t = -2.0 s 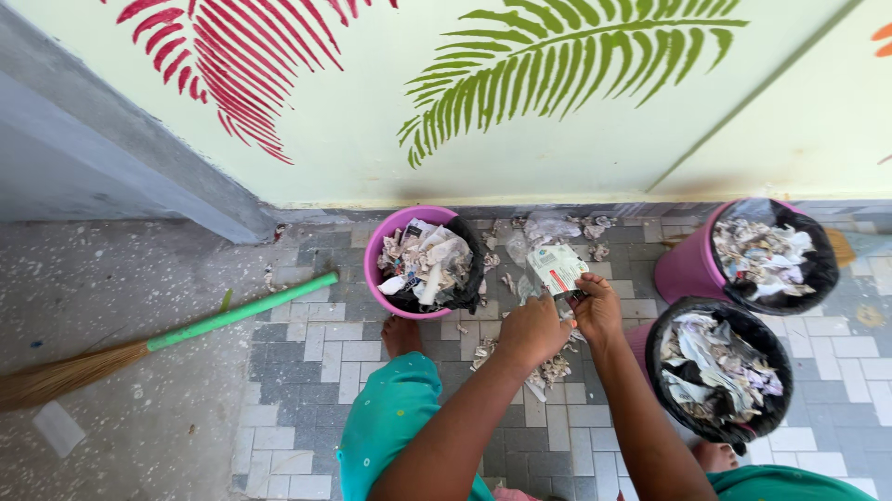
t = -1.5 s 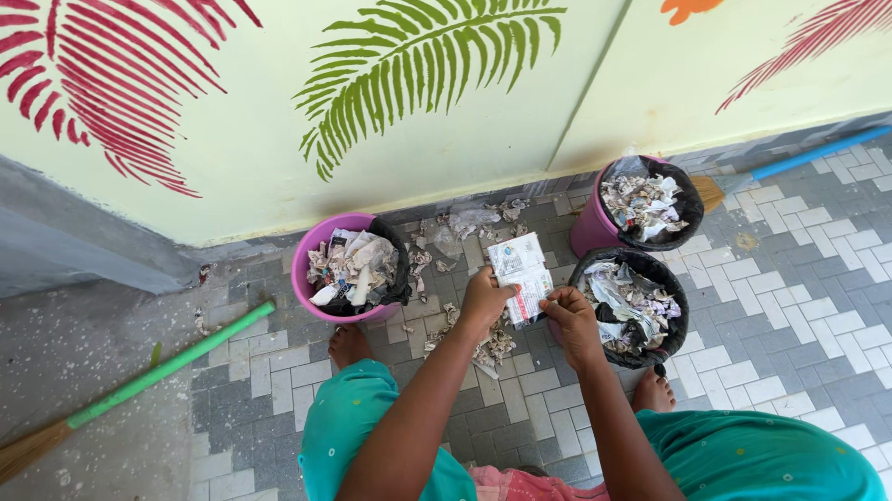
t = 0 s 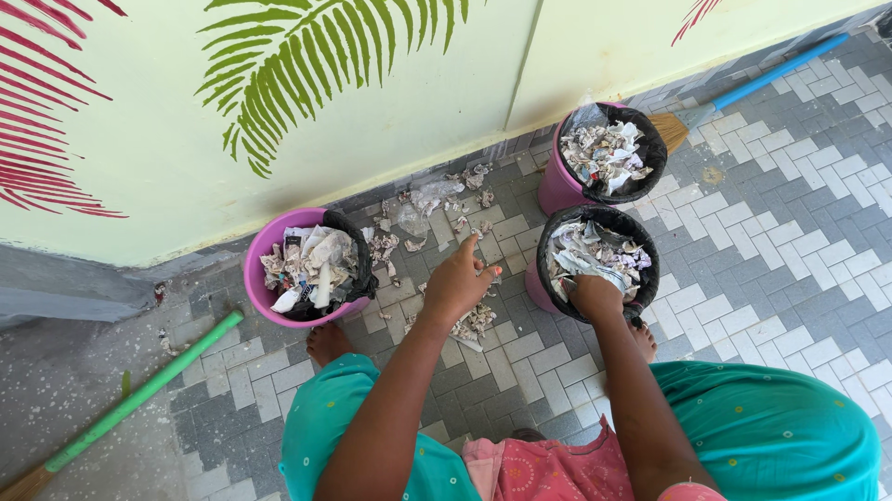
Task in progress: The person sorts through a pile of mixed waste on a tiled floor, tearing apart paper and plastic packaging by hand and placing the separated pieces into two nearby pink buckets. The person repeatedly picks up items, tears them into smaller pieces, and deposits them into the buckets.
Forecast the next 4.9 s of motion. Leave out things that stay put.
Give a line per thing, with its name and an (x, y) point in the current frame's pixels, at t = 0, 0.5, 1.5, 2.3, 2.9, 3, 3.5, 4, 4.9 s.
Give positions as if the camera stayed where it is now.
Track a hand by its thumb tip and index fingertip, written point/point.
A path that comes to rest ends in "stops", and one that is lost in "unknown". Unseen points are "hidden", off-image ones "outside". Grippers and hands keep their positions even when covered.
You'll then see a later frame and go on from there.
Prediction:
left hand: (498, 272)/(472, 233) (500, 273)/(476, 235) (505, 275)/(481, 237) (506, 272)/(485, 239) (507, 274)/(486, 241) (507, 274)/(487, 242) (500, 270)/(480, 236) (495, 272)/(476, 238) (507, 279)/(492, 243)
right hand: (575, 292)/(576, 286) (564, 296)/(564, 284) (552, 280)/(552, 284) (553, 314)/(558, 304) (551, 273)/(555, 291) (550, 272)/(553, 288) (564, 267)/(575, 282) (551, 279)/(574, 282) (545, 303)/(555, 281)

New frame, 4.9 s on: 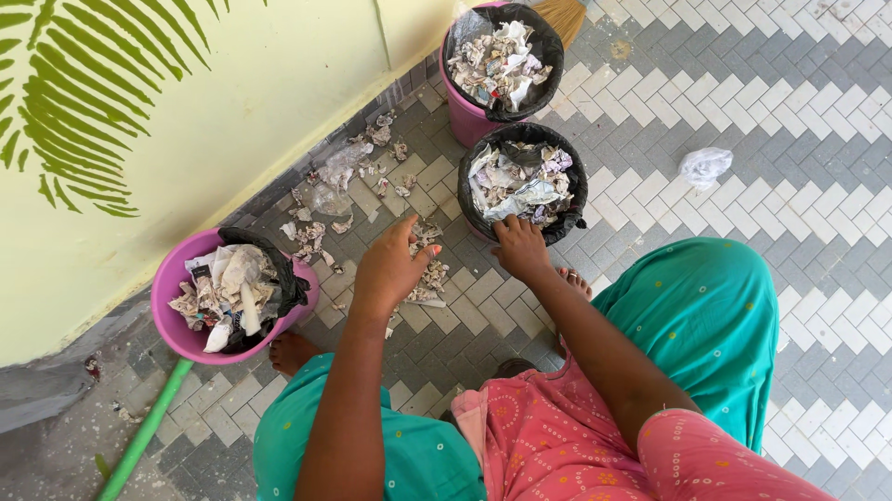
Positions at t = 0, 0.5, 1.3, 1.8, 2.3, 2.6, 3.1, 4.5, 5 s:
thin translucent plastic bag: (705, 166) (705, 166) (705, 166) (654, 200) (649, 184) (482, 265) (347, 243) (404, 146) (388, 178)
left hand: (436, 248)/(411, 214) (430, 247)/(411, 214) (405, 249)/(407, 237) (395, 254)/(393, 242) (456, 266)/(449, 244) (472, 265)/(450, 225) (321, 210)/(321, 205) (393, 192)/(345, 173) (321, 171)/(346, 160)
right hand: (493, 252)/(497, 227) (641, 96)/(657, 88) (643, 222)/(661, 199) (619, 224)/(628, 219) (669, 181)/(686, 163) (495, 242)/(477, 198) (414, 354)/(400, 346) (466, 86)/(464, 94) (426, 144)/(427, 138)

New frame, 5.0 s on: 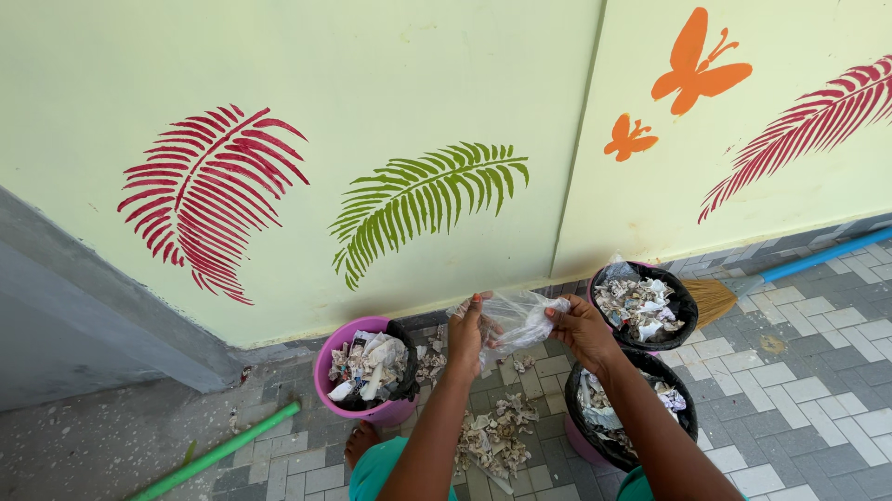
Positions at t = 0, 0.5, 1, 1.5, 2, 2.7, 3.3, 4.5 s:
thin translucent plastic bag: (517, 319) (529, 316) (532, 308) (574, 308) (641, 356) (637, 360) stops
left hand: (478, 297)/(492, 297) (512, 325)/(484, 293) (487, 304)/(501, 306) (498, 327)/(500, 321) (495, 348)/(488, 338) (468, 361)/(460, 346) (469, 360)/(461, 345) (430, 388)/(426, 373)
right hand: (550, 309)/(550, 306) (569, 289)/(563, 296) (549, 317)/(548, 292) (591, 303)/(589, 311) (643, 361)/(644, 353) (596, 373)/(622, 360) (518, 376)/(539, 359) (437, 469)/(430, 446)

